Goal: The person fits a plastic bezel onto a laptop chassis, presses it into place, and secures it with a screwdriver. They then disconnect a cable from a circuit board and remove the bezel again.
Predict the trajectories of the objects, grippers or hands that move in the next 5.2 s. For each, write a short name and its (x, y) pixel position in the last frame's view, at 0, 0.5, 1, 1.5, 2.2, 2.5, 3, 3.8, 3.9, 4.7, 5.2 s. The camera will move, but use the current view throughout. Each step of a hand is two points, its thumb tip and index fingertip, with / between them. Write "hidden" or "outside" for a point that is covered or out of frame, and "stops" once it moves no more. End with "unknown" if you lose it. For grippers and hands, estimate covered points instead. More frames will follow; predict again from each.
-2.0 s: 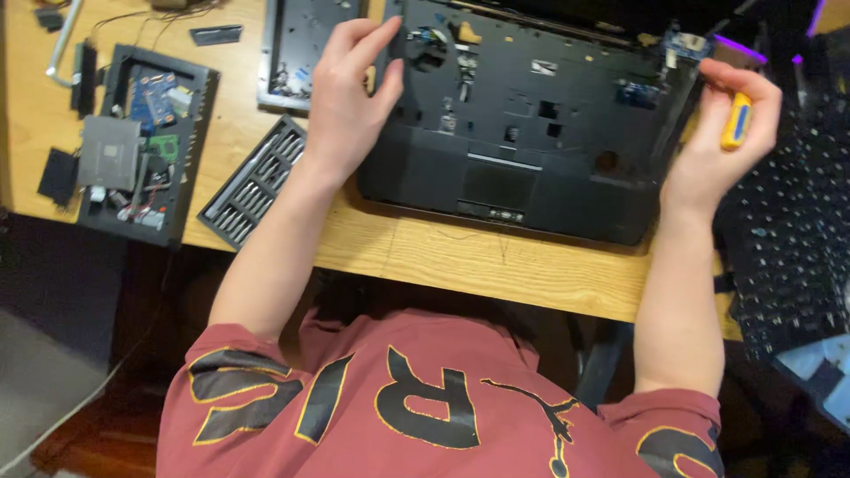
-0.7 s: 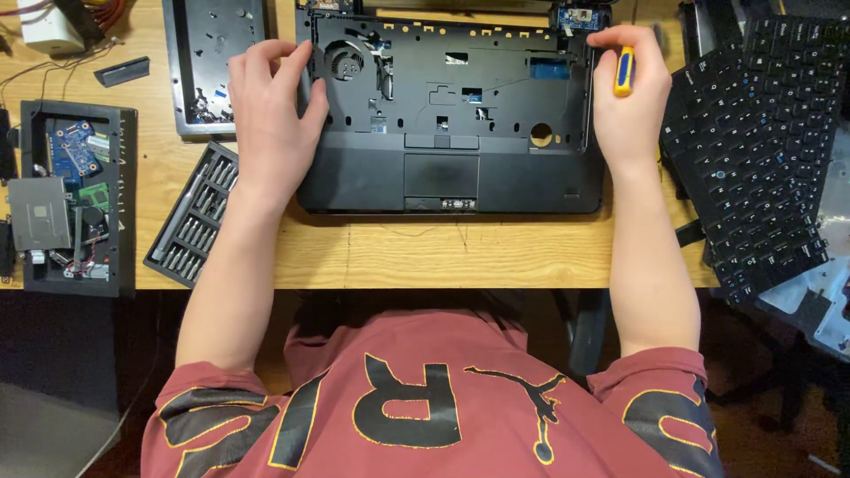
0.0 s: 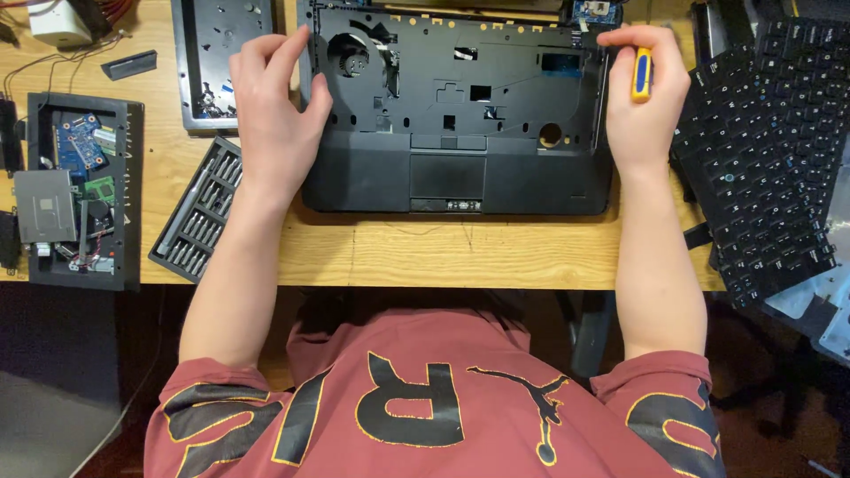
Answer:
black plastic palmrest bezel: (456, 110) (449, 116) (454, 109) (451, 109) (452, 114) (452, 116) (455, 109) (434, 141) (433, 147) (448, 178) (445, 179)
yellow and blue screwdriver: (641, 74) (613, 84) (659, 62) (618, 70) (656, 51) (681, 40) (636, 65) (625, 128) (629, 142) (598, 189) (602, 190)
left hand: (316, 84)/(305, 31) (314, 87)/(309, 55) (316, 80)/(302, 42) (339, 96)/(320, 46) (334, 90)/(309, 38) (330, 89)/(306, 35) (297, 62)/(274, 5) (287, 115)/(268, 53) (281, 122)/(263, 59) (329, 152)/(312, 110) (334, 156)/(310, 108)
right hand: (625, 53)/(611, 46) (603, 65)/(595, 62) (634, 51)/(619, 39) (612, 51)/(603, 48) (628, 40)/(628, 22) (659, 39)/(662, 11) (619, 58)/(617, 31) (594, 111)/(607, 78) (598, 130)/(612, 93) (580, 176)/(582, 150) (582, 177)/(586, 154)

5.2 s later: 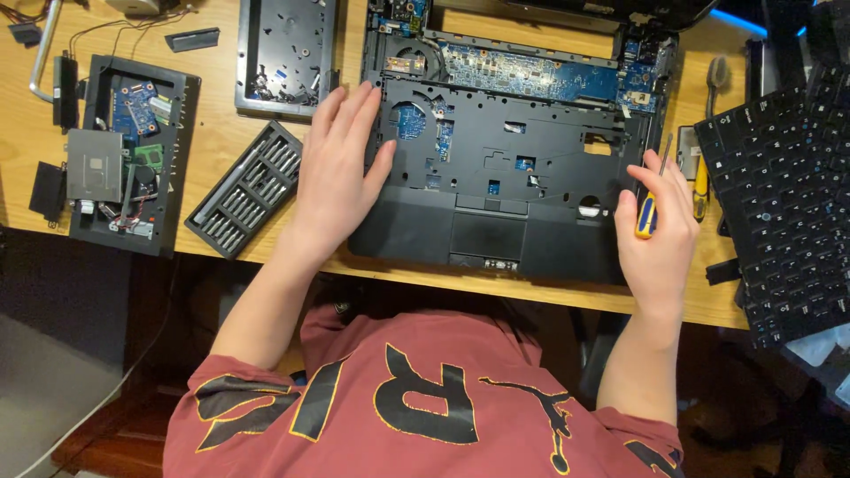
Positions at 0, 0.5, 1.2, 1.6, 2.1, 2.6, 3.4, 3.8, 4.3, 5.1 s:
black plastic palmrest bezel: (498, 182) (497, 189) (497, 189) (497, 189) (497, 189) (497, 189) (511, 145) (505, 142) (501, 129) (507, 123)
yellow and blue screwdriver: (648, 211) (554, 286) (547, 273) (545, 270) (537, 271) (688, 263) (665, 239) (663, 233) (656, 217) (667, 207)
left hand: (388, 146)/(374, 96) (486, 263)/(498, 247) (471, 252)/(467, 243) (469, 250)/(467, 243) (462, 252)/(463, 245) (349, 159)/(335, 173) (373, 166)/(339, 176) (373, 159)/(340, 175) (372, 143)/(339, 158) (375, 151)/(349, 154)
right hand: (629, 196)/(637, 174) (540, 274)/(552, 260) (553, 269)/(554, 261) (556, 264)/(553, 249) (545, 272)/(543, 249) (677, 235)/(683, 238) (643, 215)/(658, 244) (654, 207)/(659, 223) (649, 190)/(657, 211) (640, 186)/(658, 206)

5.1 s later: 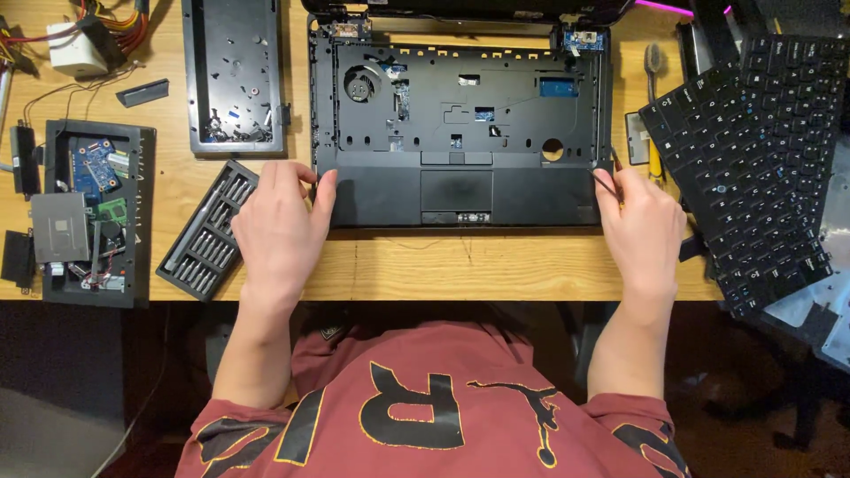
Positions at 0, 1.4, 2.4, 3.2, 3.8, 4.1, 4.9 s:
black plastic palmrest bezel: (458, 133) (463, 179) stops
yellow and blue screwdriver: (618, 197) (651, 236) (626, 226) stops
left hand: (332, 177)/(307, 182) (356, 214)/(335, 206) (465, 285)/(459, 285) (291, 232)/(268, 207) (257, 232)/(213, 201) (210, 246)/(189, 230) (196, 199)/(184, 195)
right hand: (598, 176)/(618, 192) (643, 217)/(648, 220) (649, 204)/(652, 199) (635, 197)/(642, 194) (567, 197)/(567, 195) (581, 196)/(573, 189) (548, 188)/(545, 185)

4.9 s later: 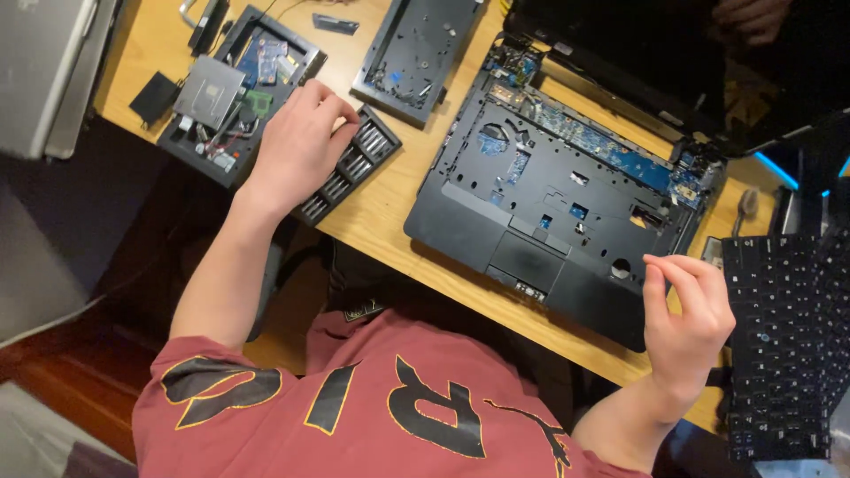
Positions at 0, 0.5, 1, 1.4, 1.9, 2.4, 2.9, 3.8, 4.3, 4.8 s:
silver precision screwdriver: hidden (539, 230) (573, 285) (551, 267) (607, 112) (571, 71) hidden hidden hidden hidden
left hand: (354, 128)/(348, 120) (501, 216)/(499, 208) (525, 268)/(526, 265) (521, 256)/(523, 250) (524, 222)/(527, 166) (520, 214)/(523, 168) (516, 213)/(524, 171) (494, 159)/(498, 117) (528, 56)/(534, 42) (527, 74)/(516, 57)
right hand: (653, 268)/(654, 264) (555, 281)/(562, 255) (598, 288)/(602, 268) (570, 273)/(559, 268) (596, 114)/(603, 101) (559, 72)/(566, 67) (527, 43)/(549, 39) (520, 32)/(553, 31) (539, 17)/(549, 22) (524, 41)/(524, 25)

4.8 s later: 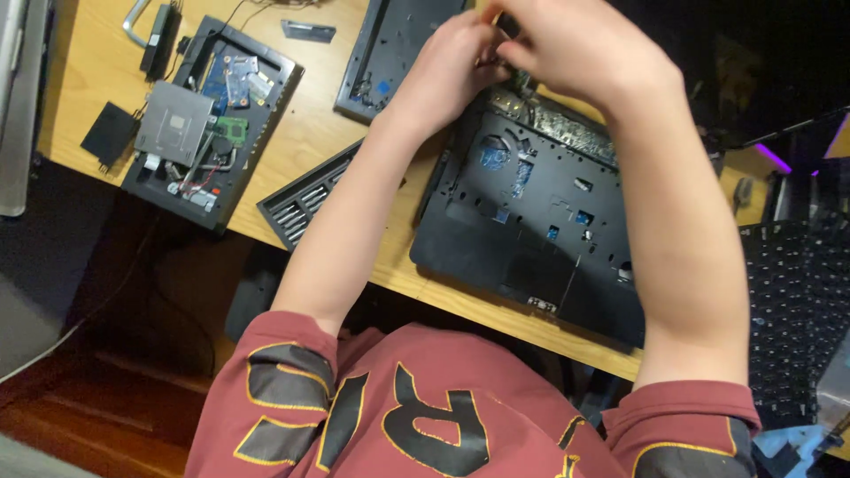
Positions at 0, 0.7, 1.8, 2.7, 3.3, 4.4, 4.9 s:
silver precision screwdriver: hidden (507, 59) (505, 59) (510, 51) (532, 49) (678, 174) (700, 203)
left hand: (505, 70)/(492, 53) (452, 56)/(460, 47) (446, 56)/(455, 44) (462, 74)/(477, 40) (490, 65)/(486, 61) (603, 155)/(607, 137) (485, 51)/(486, 43)
right hand: (501, 39)/(500, 21) (514, 30)/(524, 2) (513, 28)/(518, 6) (507, 50)/(491, 12) (543, 54)/(539, 40) (686, 183)/(690, 167) (704, 209)/(704, 203)

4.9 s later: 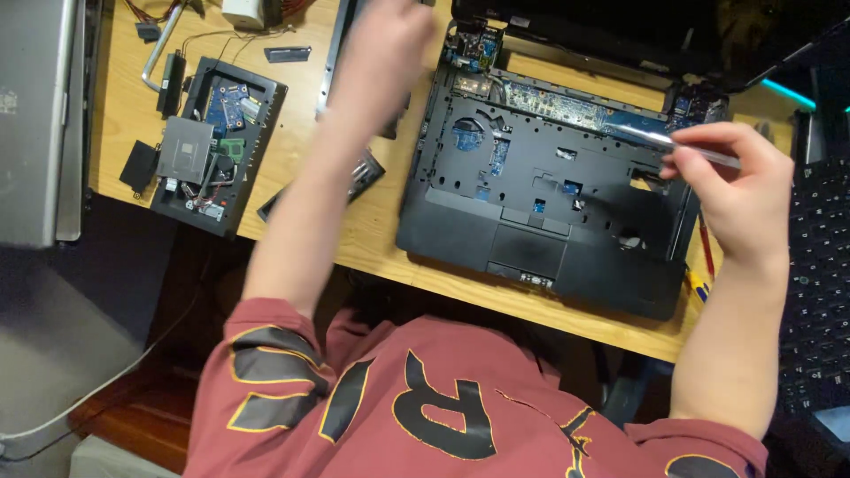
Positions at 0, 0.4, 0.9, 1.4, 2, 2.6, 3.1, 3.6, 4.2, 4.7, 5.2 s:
black plastic palmrest bezel: (546, 199) (546, 199) (546, 199) (551, 198) (552, 218) (657, 276) (654, 269) (632, 262) (631, 249) (555, 195) (542, 204)
silver precision screwdriver: (673, 145) (686, 145) (825, 360) (696, 296) (716, 327) (789, 363) (845, 391) (811, 375) (799, 369) (714, 304) (702, 307)
right hand: (678, 151)/(678, 144) (692, 158)/(697, 145) outside/(834, 358) (674, 280)/(679, 294) (695, 317)/(702, 340) unknown

